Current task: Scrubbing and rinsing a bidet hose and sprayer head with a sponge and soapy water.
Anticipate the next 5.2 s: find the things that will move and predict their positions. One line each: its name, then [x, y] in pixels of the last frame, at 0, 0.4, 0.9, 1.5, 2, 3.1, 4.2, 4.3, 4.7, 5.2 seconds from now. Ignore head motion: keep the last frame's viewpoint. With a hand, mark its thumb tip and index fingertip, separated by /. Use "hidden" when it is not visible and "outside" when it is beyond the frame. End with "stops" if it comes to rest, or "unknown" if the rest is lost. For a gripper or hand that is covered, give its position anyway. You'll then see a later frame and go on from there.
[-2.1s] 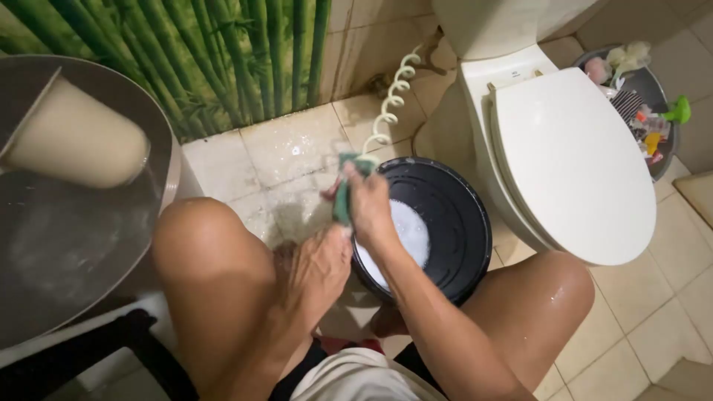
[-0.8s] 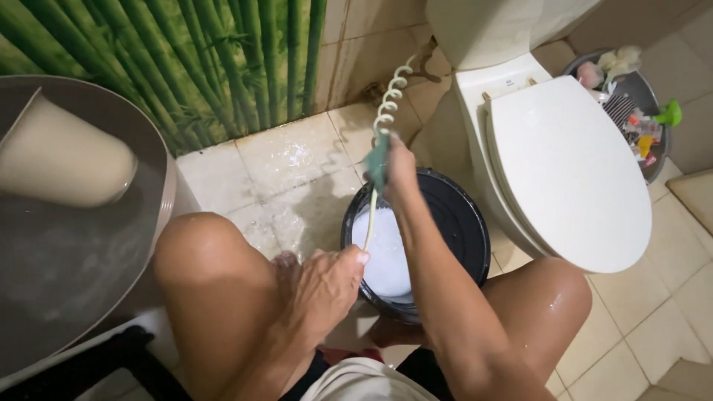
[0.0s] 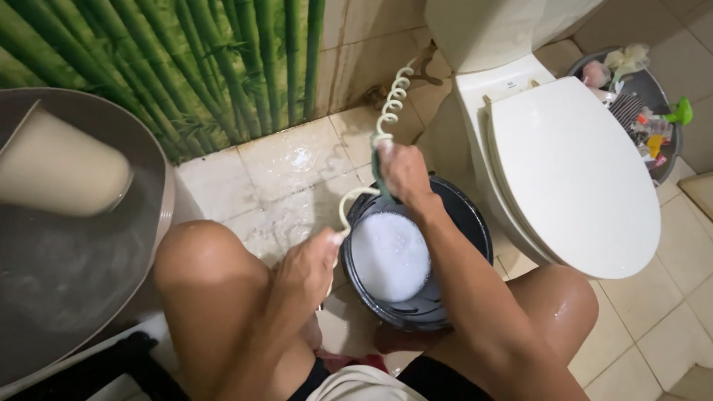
green scouring pad: [380, 175] [400, 225] [330, 251] [346, 220] [360, 162] [332, 239] [342, 153] [345, 184] [350, 255] [332, 225]
white coiled bidet hose with sprayer: [380, 145] [367, 160] [352, 157] [361, 162] [370, 143] [352, 164] [361, 136] [346, 140] [348, 160] [357, 162]
left hand: [334, 242]/[331, 243] [342, 207]/[341, 194] [316, 264]/[321, 233] [333, 248]/[329, 220] [340, 253]/[337, 253] [328, 254]/[328, 225] [329, 241]/[321, 254] [320, 231]/[318, 240] [333, 237]/[328, 242] [325, 242]/[324, 243]
right hand: [383, 143]/[388, 160] [386, 204]/[370, 202] [326, 224]/[314, 220] [334, 206]/[322, 202] [361, 142]/[356, 147] [338, 220]/[317, 229] [354, 139]/[362, 149] [354, 164]/[351, 181] [353, 236]/[337, 237] [339, 198]/[320, 210]

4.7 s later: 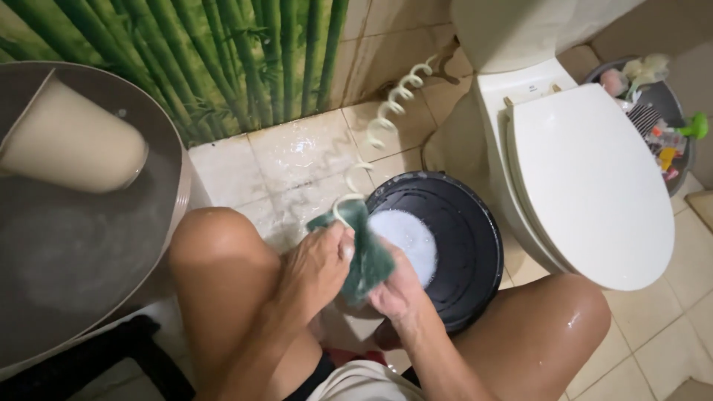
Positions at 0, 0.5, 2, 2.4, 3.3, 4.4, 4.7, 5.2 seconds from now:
green scouring pad: [362, 252] [347, 221] [351, 202] [406, 142] [354, 264] [397, 217] [396, 220] [394, 225]
white coiled bidet hose with sprayer: [368, 156] [377, 159] [388, 150] [408, 140] [373, 153] [379, 153] [371, 153] [378, 148]
left hand: [348, 234]/[342, 238] [340, 238]/[338, 239] [348, 243]/[345, 248] [363, 251]/[361, 247] [336, 255]/[340, 222] [339, 231]/[335, 244] [337, 244]/[336, 252] [365, 215]/[360, 224]
right hand: [366, 232]/[351, 233] [355, 194]/[336, 205] [361, 179]/[343, 185] [417, 113]/[405, 113] [358, 228]/[339, 235] [381, 190]/[376, 215] [383, 231]/[374, 240] [420, 205]/[389, 212]

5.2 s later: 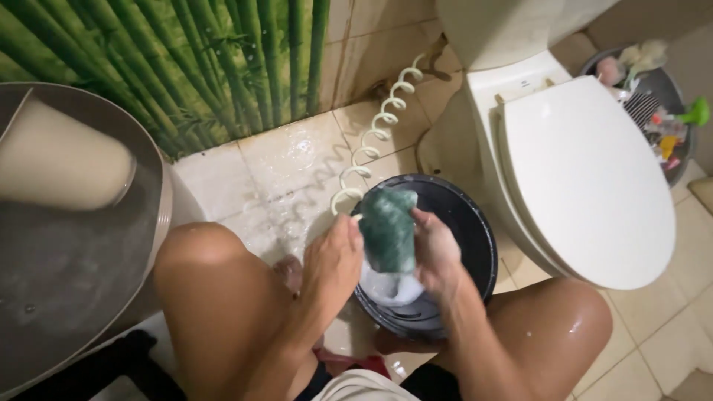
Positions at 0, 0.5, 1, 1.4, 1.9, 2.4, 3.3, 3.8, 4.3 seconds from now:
green scouring pad: [389, 231] [363, 235] [370, 169] [391, 184] [348, 233] [387, 149] [351, 217] [336, 244] [355, 217]
white coiled bidet hose with sprayer: [367, 154] [378, 161] [380, 140] [390, 159] [364, 156] [396, 134] [354, 162] [364, 181] [390, 176]
left hand: [356, 224]/[352, 233] [361, 239]/[357, 245] [368, 273]/[363, 281] [354, 255]/[350, 259] [343, 258]/[341, 265] [358, 300]/[353, 312] [331, 258]/[331, 256] [338, 281]/[341, 289] [362, 277]/[352, 282]
right hand: [414, 209]/[382, 217] [369, 229]/[348, 231] [374, 152]/[373, 147] [403, 150]/[383, 158] [349, 227]/[325, 234] [400, 123]/[396, 126] [375, 190]/[339, 193] [356, 228]/[321, 230] [354, 208]/[338, 218]

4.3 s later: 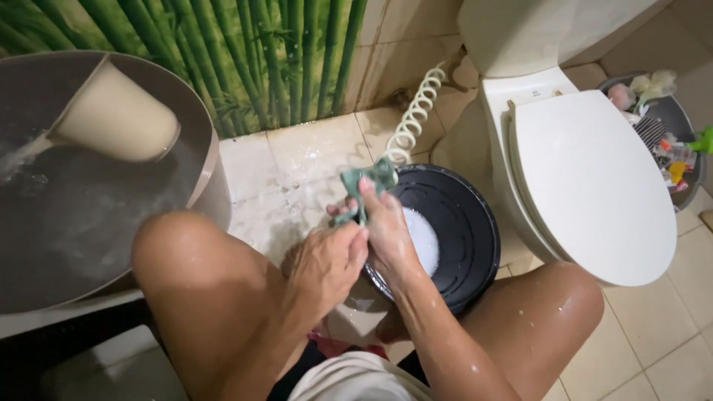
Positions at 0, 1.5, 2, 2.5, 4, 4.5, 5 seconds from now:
green scouring pad: [362, 187] [376, 198] [366, 234] [365, 202] [358, 224] [365, 168] [367, 228]
white coiled bidet hose with sprayer: [396, 149] [387, 136] [385, 151] [403, 157] [381, 147] [401, 140] [378, 142]
left hand: [364, 234]/[354, 241] [348, 224]/[348, 244] [353, 220]/[348, 222] [375, 217]/[374, 213] [353, 227]/[349, 234] [369, 240]/[360, 246] [344, 195]/[351, 200]
right hand: [361, 179]/[346, 188] [401, 173]/[373, 170] [382, 216]/[357, 215] [367, 209]/[342, 204] [359, 202]/[340, 209] [395, 133]/[384, 138] [381, 194]/[365, 206]

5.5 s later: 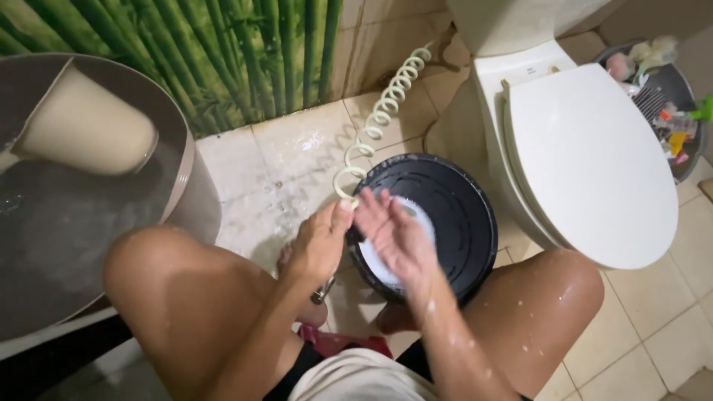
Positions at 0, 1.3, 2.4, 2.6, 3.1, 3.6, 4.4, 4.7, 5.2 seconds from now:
green scouring pad: hidden [366, 221] [334, 192] [338, 175] [407, 147] [384, 200] [342, 202] [332, 206] [346, 181]
left hand: [344, 201]/[349, 212] [348, 206]/[351, 212] [349, 208]/[346, 213] [347, 208]/[343, 213] [348, 215]/[350, 218] [333, 204]/[345, 196] [325, 205]/[319, 215] [338, 220]/[337, 204] [347, 213]/[342, 219]
right hand: [394, 203]/[379, 195] [382, 202]/[356, 208] [351, 178]/[343, 180] [354, 165]/[345, 162] [431, 129]/[418, 125] [396, 211]/[385, 199] [362, 191]/[345, 183] [346, 198]/[324, 198] [369, 165]/[349, 174]

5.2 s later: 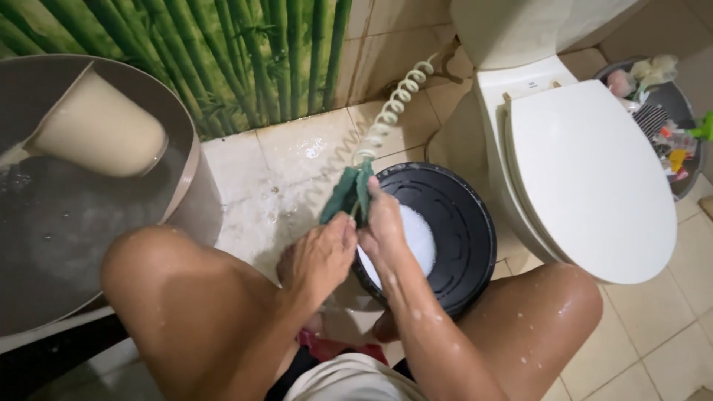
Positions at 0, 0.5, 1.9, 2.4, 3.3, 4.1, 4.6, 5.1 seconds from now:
green scouring pad: [350, 193] [353, 203] [370, 194] [361, 200] [379, 135] [374, 170] [353, 142] [372, 123]
white coiled bidet hose with sprayer: [372, 143] [378, 145] [406, 148] [392, 147] [385, 126] [396, 130] [385, 127] [389, 104]
left hand: [351, 226]/[345, 231] [348, 225]/[355, 217] [361, 204]/[355, 181] [351, 224]/[355, 209] [342, 220]/[335, 230] [376, 188]/[372, 178] [364, 169]/[358, 175] [366, 174]/[360, 181]
right hand: [374, 178]/[354, 187] [373, 190]/[348, 195] [391, 177]/[368, 178] [379, 190]/[353, 187] [401, 123]/[385, 123] [388, 164]/[370, 166] [366, 137]/[356, 138] [388, 111]/[377, 114]

